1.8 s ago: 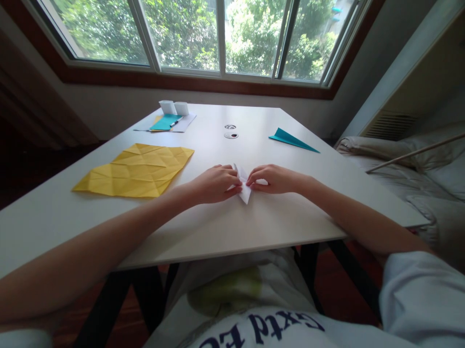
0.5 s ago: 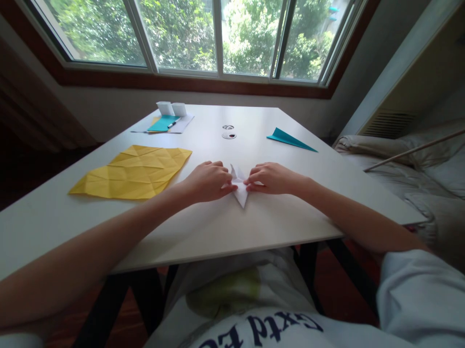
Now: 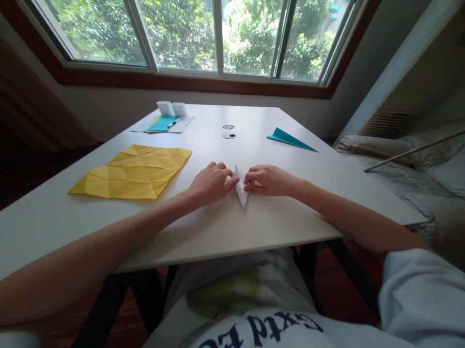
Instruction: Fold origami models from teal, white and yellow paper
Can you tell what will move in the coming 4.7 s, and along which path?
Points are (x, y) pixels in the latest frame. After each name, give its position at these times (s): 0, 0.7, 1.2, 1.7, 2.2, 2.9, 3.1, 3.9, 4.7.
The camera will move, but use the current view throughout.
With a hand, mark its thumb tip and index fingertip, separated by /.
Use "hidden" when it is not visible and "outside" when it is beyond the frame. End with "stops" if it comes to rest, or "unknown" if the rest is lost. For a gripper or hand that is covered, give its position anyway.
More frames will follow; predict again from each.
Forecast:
white origami crane: (240, 189) (240, 184) (241, 178) (244, 177) (255, 152) (245, 173) (246, 174) (244, 181) (245, 189)
left hand: (239, 179)/(232, 181) (239, 180)/(237, 175) (239, 178)/(237, 168) (240, 177)/(237, 168) (238, 172)/(235, 164) (234, 174)/(234, 172) (234, 175)/(234, 174) (235, 180)/(239, 176) (234, 185)/(241, 187)
right hand: (245, 187)/(248, 186) (246, 188)/(244, 177) (244, 180)/(244, 163) (246, 177)/(243, 177) (256, 159)/(257, 158) (252, 175)/(248, 174) (252, 176)/(249, 175) (250, 182)/(248, 181) (255, 185)/(246, 186)

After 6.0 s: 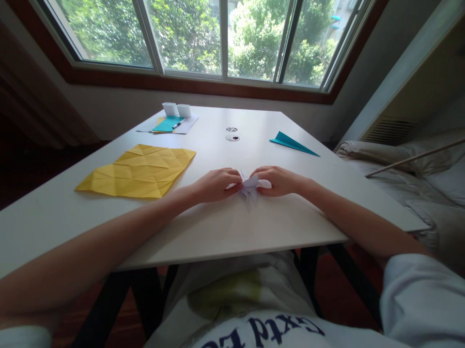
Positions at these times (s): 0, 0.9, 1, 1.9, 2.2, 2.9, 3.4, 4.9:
white origami crane: (248, 188) (248, 181) (248, 181) (248, 189) (248, 190) (249, 190) (248, 191) (247, 171)
left hand: (241, 186)/(241, 191) (243, 183)/(245, 176) (244, 182)/(245, 176) (243, 183)/(243, 183) (244, 184)/(243, 184) (244, 184)/(243, 184) (244, 184)/(244, 183) (243, 180)/(242, 176)
right hand: (259, 190)/(251, 188) (252, 180)/(251, 182) (251, 180)/(252, 183) (248, 182)/(245, 174) (248, 182)/(245, 178) (247, 185)/(246, 179) (248, 183)/(245, 179) (254, 174)/(251, 177)

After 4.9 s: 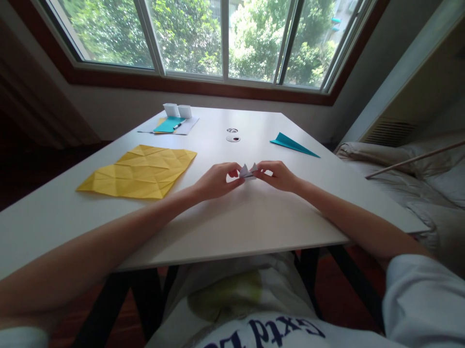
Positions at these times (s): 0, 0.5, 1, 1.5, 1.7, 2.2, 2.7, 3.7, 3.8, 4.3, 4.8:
white origami crane: (248, 172) (250, 169) (250, 171) (249, 172) (248, 172) (247, 175) (245, 176) (248, 183) stops

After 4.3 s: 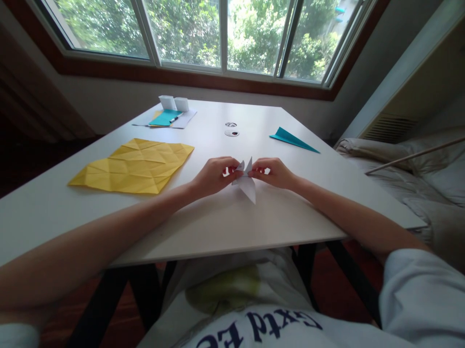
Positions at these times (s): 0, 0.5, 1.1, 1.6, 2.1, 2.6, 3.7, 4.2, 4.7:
white origami crane: (246, 179) (247, 178) (245, 182) (243, 182) (243, 181) (247, 163) (240, 163) (246, 174) (245, 176)
left hand: (242, 173)/(238, 175) (242, 170)/(238, 173) (245, 175)/(240, 175) (242, 175)/(240, 175) (243, 171)/(241, 170) (245, 162)/(240, 174) (237, 166)/(238, 167) (243, 176)/(242, 176) (241, 178)/(240, 180)
right hand: (250, 175)/(252, 177) (252, 171)/(256, 172) (249, 175)/(253, 176) (251, 173)/(255, 174) (250, 174)/(254, 176) (254, 160)/(263, 165) (254, 168)/(248, 162) (253, 168)/(249, 167) (251, 170)/(251, 172)

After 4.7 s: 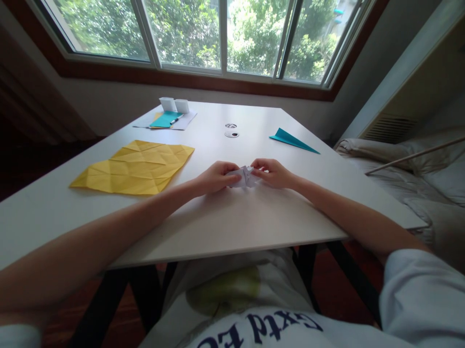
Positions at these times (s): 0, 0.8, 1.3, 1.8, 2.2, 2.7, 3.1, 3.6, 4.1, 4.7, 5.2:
white origami crane: (245, 177) (244, 176) (246, 172) (244, 167) (246, 166) (274, 142) (282, 152) (284, 150) (285, 148) (282, 146) (292, 146)
left hand: (241, 179)/(240, 181) (245, 177)/(235, 182) (242, 174)/(238, 177) (241, 168)/(237, 173) (243, 169)/(237, 173) (239, 165)/(235, 169) (238, 165)/(235, 168) (239, 165)/(235, 168) (240, 165)/(236, 169) (239, 165)/(235, 168) (200, 151)/(195, 151)
right hand: (251, 171)/(251, 174) (248, 177)/(255, 182) (253, 174)/(259, 178) (253, 172)/(248, 163) (255, 162)/(252, 159) (282, 138)/(281, 138) (288, 146)/(287, 146) (288, 148)/(287, 149) (300, 133)/(291, 141) (286, 145)/(287, 146) (296, 142)/(297, 144)

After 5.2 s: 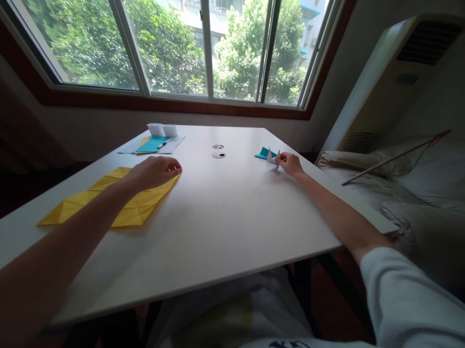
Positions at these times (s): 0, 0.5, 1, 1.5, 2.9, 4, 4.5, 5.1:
creased yellow paper sheet: (116, 196) (123, 197) (162, 203) (208, 196) (225, 207) (221, 199) stops
left hand: (183, 173)/(179, 173) (153, 189)/(156, 181) (173, 201)/(187, 189) (222, 196)/(217, 183) (212, 218)/(215, 186) (201, 182)/(198, 186) (197, 189)/(201, 179) (197, 187)/(203, 176)
right hand: (276, 159)/(277, 160) (275, 158)/(277, 158) (272, 153)/(270, 149) (231, 201)/(225, 198) (231, 200)/(223, 186) (243, 191)/(243, 176) stops

